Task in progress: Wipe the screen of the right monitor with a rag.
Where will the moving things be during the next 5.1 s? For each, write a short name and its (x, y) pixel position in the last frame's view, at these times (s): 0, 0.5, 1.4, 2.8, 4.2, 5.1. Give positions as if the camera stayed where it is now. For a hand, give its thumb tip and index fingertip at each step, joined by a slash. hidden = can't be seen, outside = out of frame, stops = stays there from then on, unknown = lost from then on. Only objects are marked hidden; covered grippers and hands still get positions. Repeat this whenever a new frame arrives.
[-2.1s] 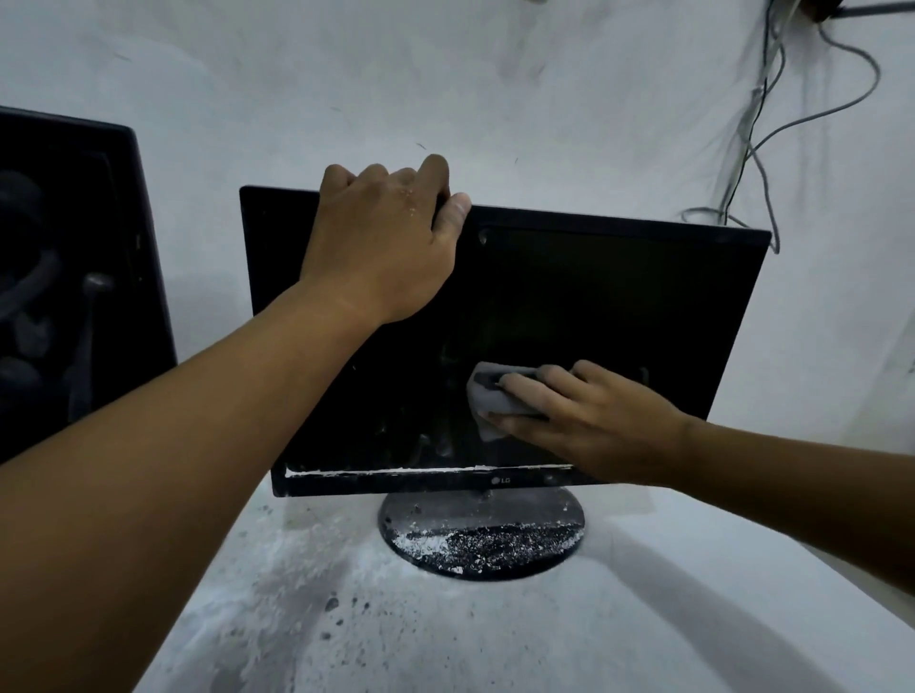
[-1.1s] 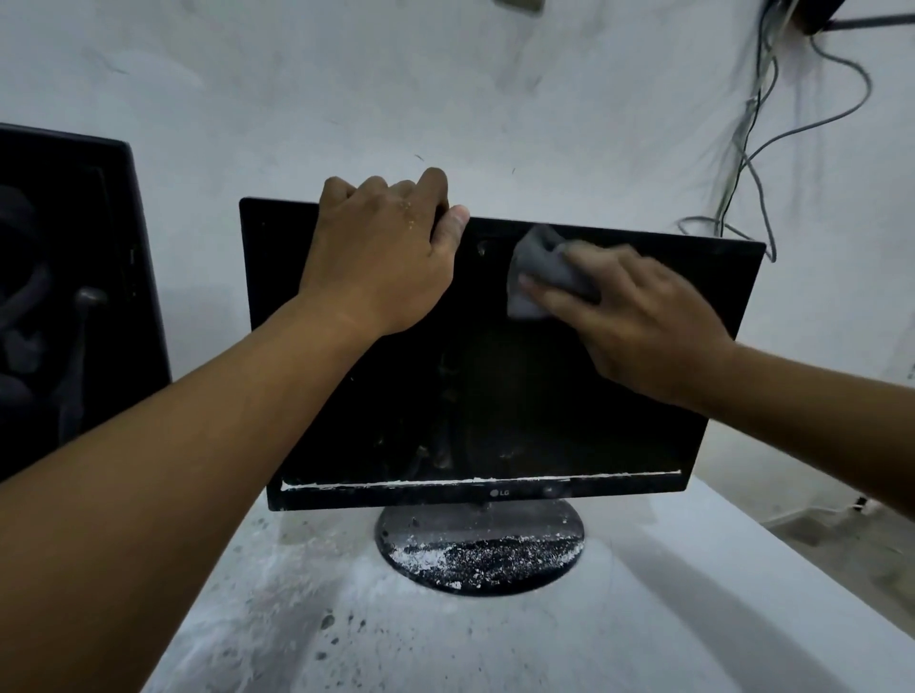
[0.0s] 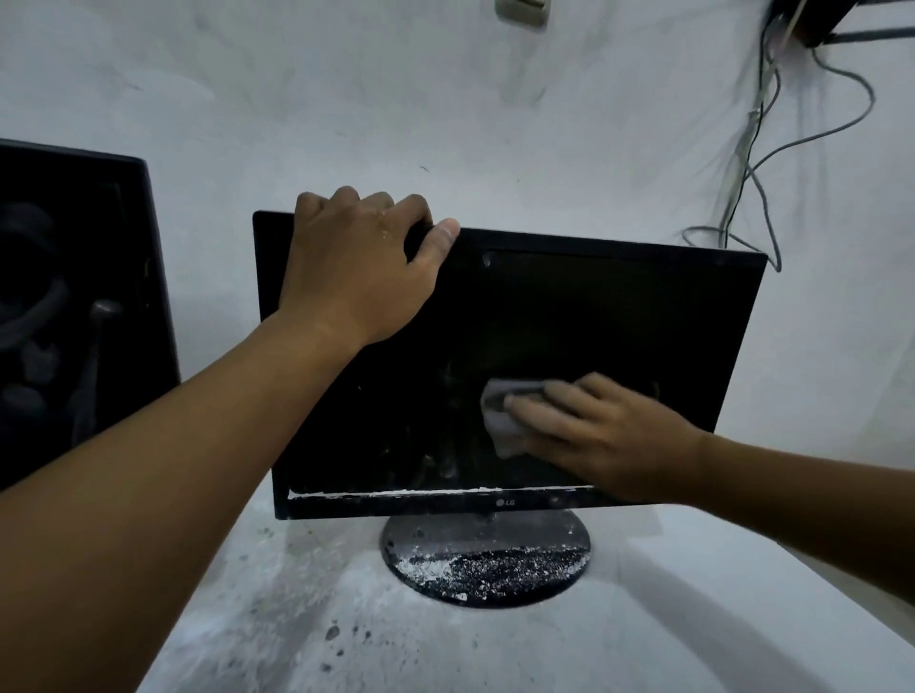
gray rag: (510, 414) (513, 305) (488, 339) (480, 437) (491, 349) (460, 355)
left hand: (450, 219)/(421, 227) (445, 218)/(420, 230) (423, 211)/(413, 228) (423, 211)/(413, 228) (386, 198)/(369, 226) (376, 200)/(365, 228)
right hand: (552, 441)/(515, 422) (552, 360)/(513, 309) (538, 369)/(489, 338) (533, 458)/(485, 441) (530, 381)/(493, 348) (511, 379)/(466, 357)

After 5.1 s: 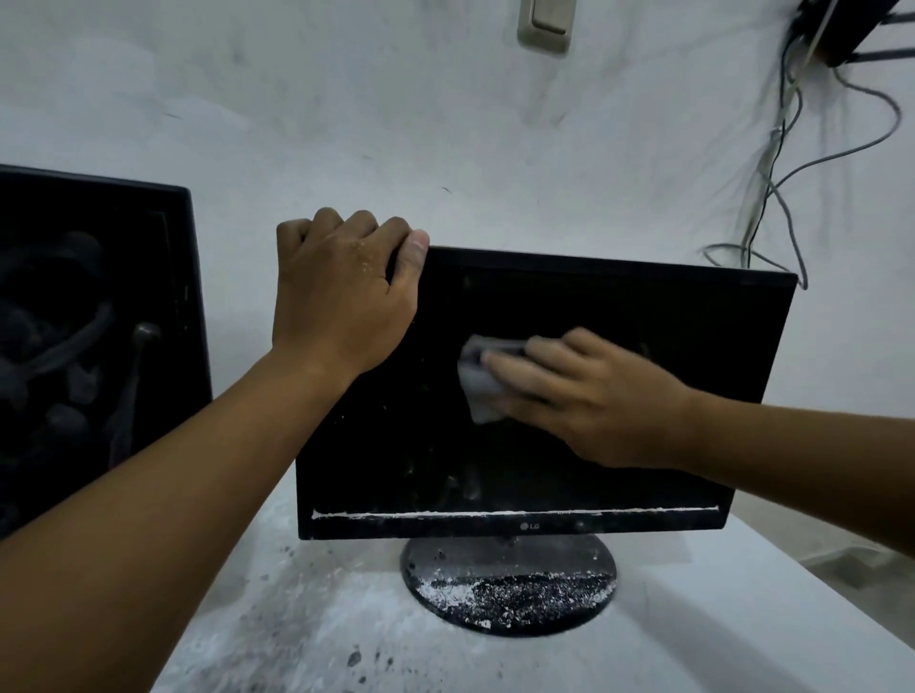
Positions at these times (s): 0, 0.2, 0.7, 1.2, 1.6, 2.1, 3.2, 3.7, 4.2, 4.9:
gray rag: (488, 377) (492, 354) (490, 391) (485, 360) (469, 428) (469, 397) (461, 357) (453, 409) (462, 441) (457, 328)
right hand: (539, 402)/(493, 379) (548, 375)/(497, 356) (539, 411)/(494, 395) (532, 394)/(484, 369) (521, 448)/(471, 431) (516, 425)/(465, 398) (510, 381)/(464, 359) (504, 422)/(461, 409) (513, 448)/(473, 441) (501, 360)/(454, 332)

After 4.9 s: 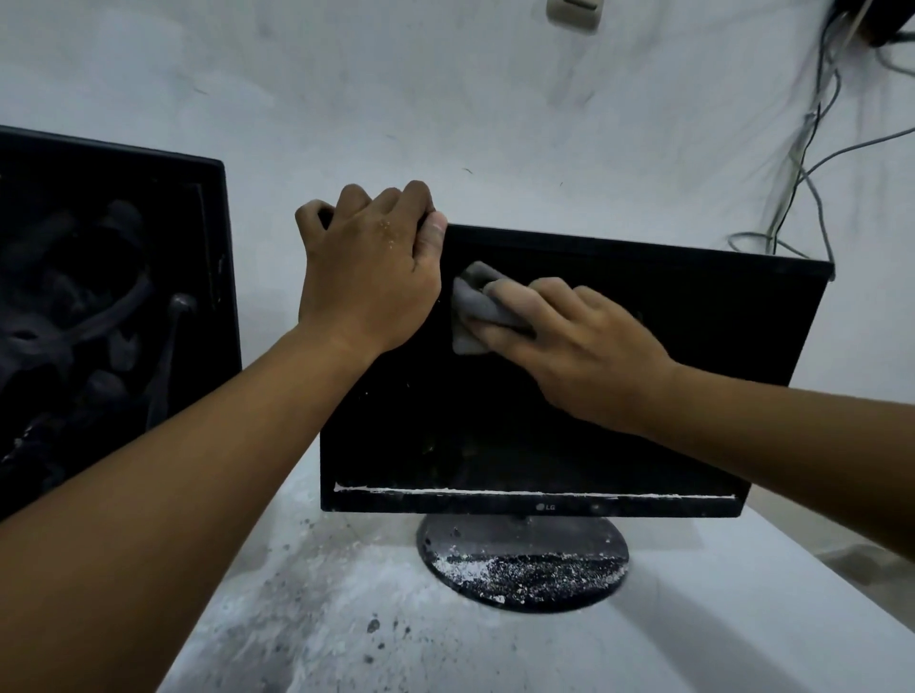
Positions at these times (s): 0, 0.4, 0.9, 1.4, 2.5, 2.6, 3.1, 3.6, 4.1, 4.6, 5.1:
gray rag: (482, 307) (466, 377) (466, 382) (465, 377) (482, 277) (473, 327) (451, 392) (453, 448) (442, 457) (426, 371) (428, 406)
left hand: (428, 211)/(419, 226) (429, 212)/(420, 226) (429, 210)/(419, 225) (429, 209)/(419, 224) (399, 199)/(382, 230) (390, 198)/(376, 232) stops
right hand: (526, 339)/(478, 311) (511, 394)/(470, 379) (510, 403)/(465, 385) (509, 400)/(463, 376) (527, 314)/(484, 281) (515, 357)/(474, 331) (498, 407)/(454, 391) (509, 463)/(458, 455) (498, 468)/(436, 465) (466, 385)/(417, 348) (469, 418)/(416, 386)

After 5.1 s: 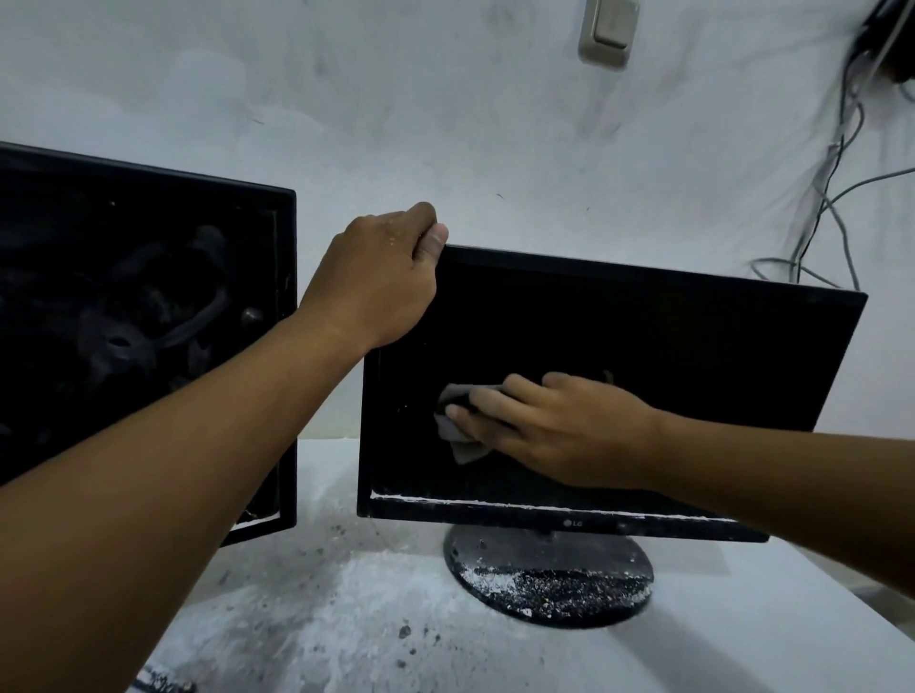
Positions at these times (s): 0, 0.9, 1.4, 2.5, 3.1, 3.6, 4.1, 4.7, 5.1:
gray rag: (466, 420) (465, 473) (461, 463) (451, 282) (442, 384) (424, 391) (404, 373) (413, 320) (401, 368)
left hand: (436, 223)/(422, 251) (435, 224)/(422, 250) (435, 223)/(421, 249) (424, 218)/(423, 247) (402, 224)/(421, 241) stops
right hand: (505, 433)/(455, 401) (508, 478)/(449, 475) (503, 472)/(450, 461) (495, 309)/(451, 260) (484, 394)/(436, 366) (468, 399)/(417, 371) (450, 378)/(398, 349) (462, 344)/(416, 296) (447, 392)/(400, 345)

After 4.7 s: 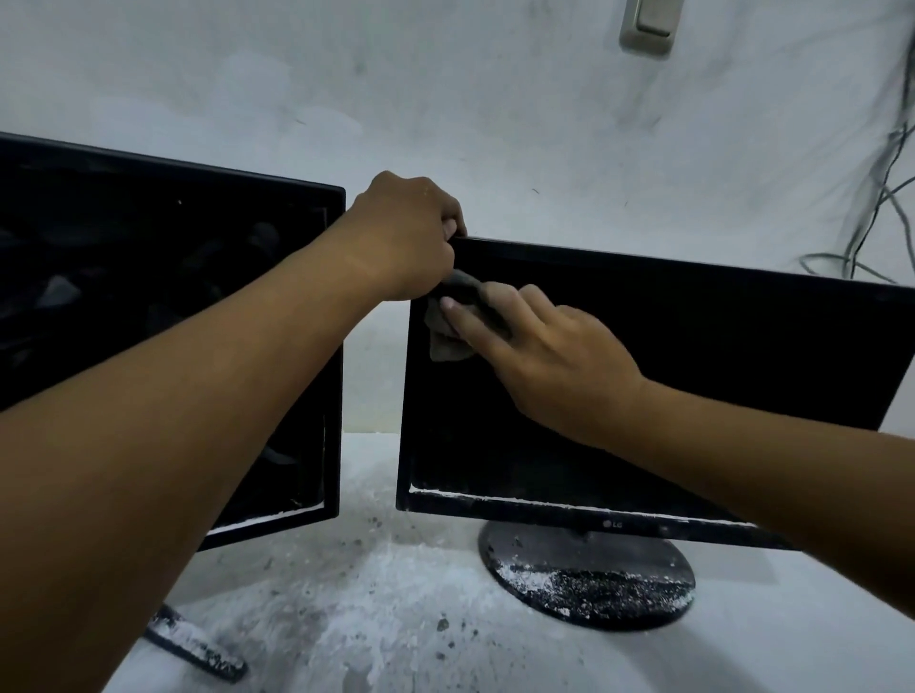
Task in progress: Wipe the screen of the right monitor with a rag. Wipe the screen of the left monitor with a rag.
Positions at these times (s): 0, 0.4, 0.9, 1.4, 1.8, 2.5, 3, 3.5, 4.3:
gray rag: (455, 316) (442, 363) (429, 385) (464, 334) (474, 453) (445, 379) (440, 515) (362, 518) (335, 403)
left hand: (441, 219)/(464, 235) (439, 219)/(462, 232) (440, 217)/(463, 235) (435, 217)/(458, 235) (439, 218)/(461, 236) (439, 217)/(459, 234) (452, 208)/(461, 216) (331, 158)/(325, 149) (166, 136)/(168, 148)
right hand: (503, 340)/(458, 292) (487, 387)/(441, 340) (473, 401)/(422, 360) (514, 360)/(468, 311) (518, 476)/(468, 432) (490, 401)/(440, 359) (490, 538)/(428, 494) (428, 542)/(355, 490) (401, 435)/(332, 372)

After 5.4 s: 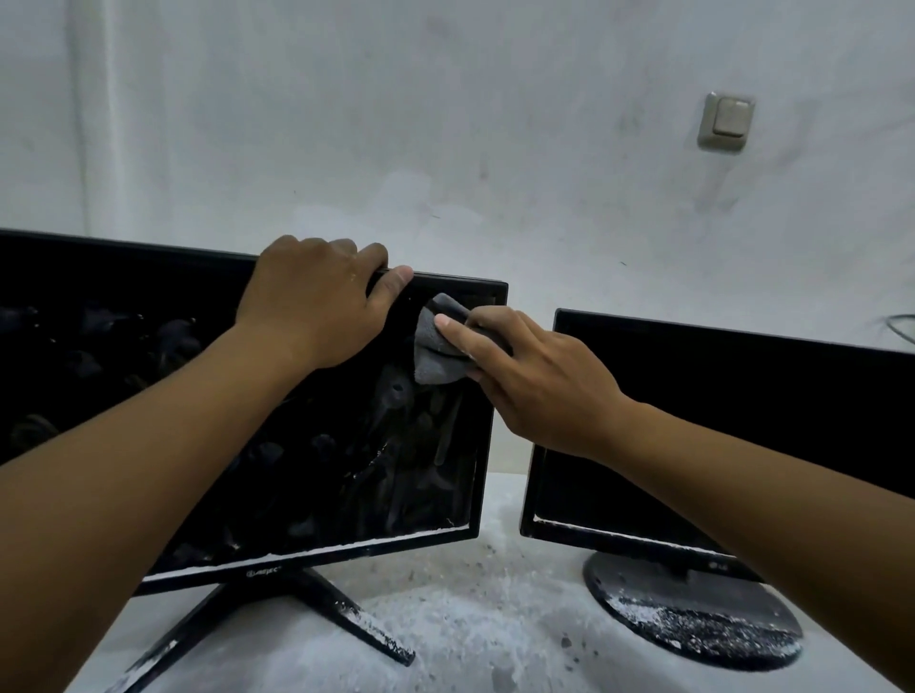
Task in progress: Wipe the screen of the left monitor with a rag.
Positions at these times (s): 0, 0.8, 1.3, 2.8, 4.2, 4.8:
gray rag: (445, 340) (464, 387) (470, 430) (471, 498) (443, 505) (455, 412)
right hand: (475, 360)/(450, 310) (510, 399)/(462, 370) (516, 439)/(464, 408) (509, 502)/(459, 481) (488, 510)/(432, 488) (500, 426)/(453, 384)

